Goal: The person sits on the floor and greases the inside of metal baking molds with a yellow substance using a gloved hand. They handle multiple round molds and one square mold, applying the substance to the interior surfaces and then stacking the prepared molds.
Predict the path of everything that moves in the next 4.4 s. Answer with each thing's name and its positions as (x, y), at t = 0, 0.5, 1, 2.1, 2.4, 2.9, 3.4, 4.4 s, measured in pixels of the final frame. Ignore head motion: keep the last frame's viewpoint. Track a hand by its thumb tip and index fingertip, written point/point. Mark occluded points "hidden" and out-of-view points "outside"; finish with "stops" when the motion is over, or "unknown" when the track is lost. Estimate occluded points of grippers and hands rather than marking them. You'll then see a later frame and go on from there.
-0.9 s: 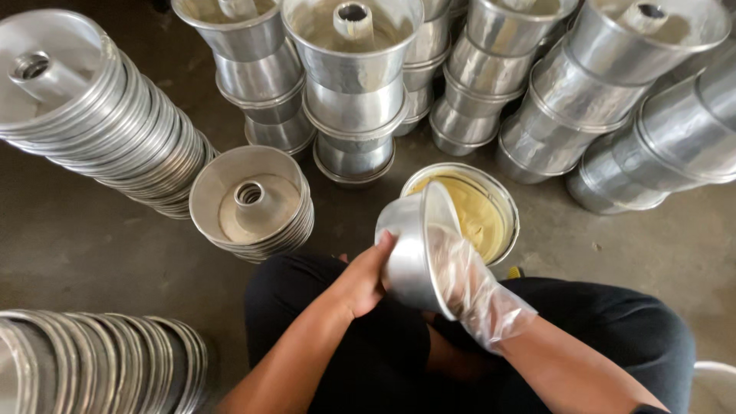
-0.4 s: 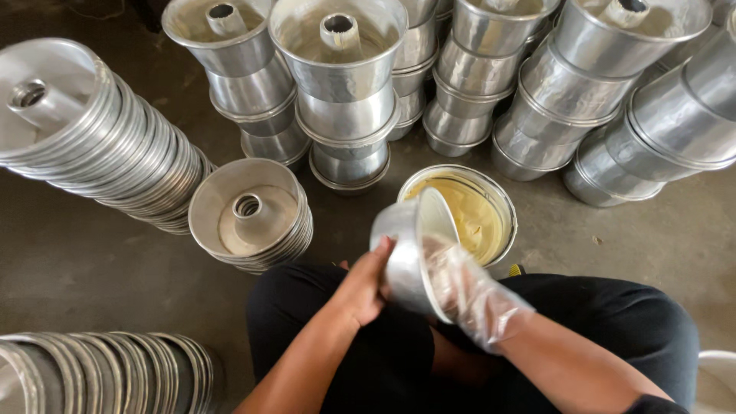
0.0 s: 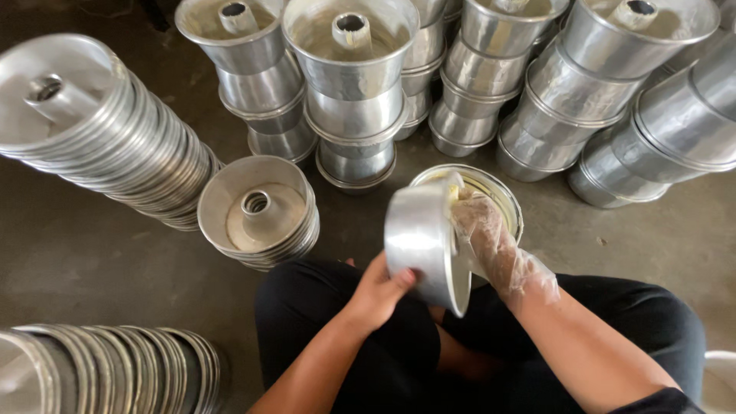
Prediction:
round aluminum tube cake mold: (428, 245) (400, 238) (417, 250) (554, 196) (571, 218) (558, 220) (572, 222) (572, 222)
left hand: (406, 272)/(418, 253) (335, 234)/(374, 220) (362, 239)/(390, 231) (486, 214)/(484, 202) (531, 223)/(522, 211) (530, 250)/(520, 229) (397, 223)/(411, 200) (215, 223)/(215, 223)
right hand: (439, 209)/(432, 205) (427, 289)/(416, 288) (442, 289)/(431, 280) (576, 205)/(570, 185) (579, 212)/(576, 199) (563, 229)/(560, 222) (510, 220)/(507, 213) (468, 208)/(472, 192)

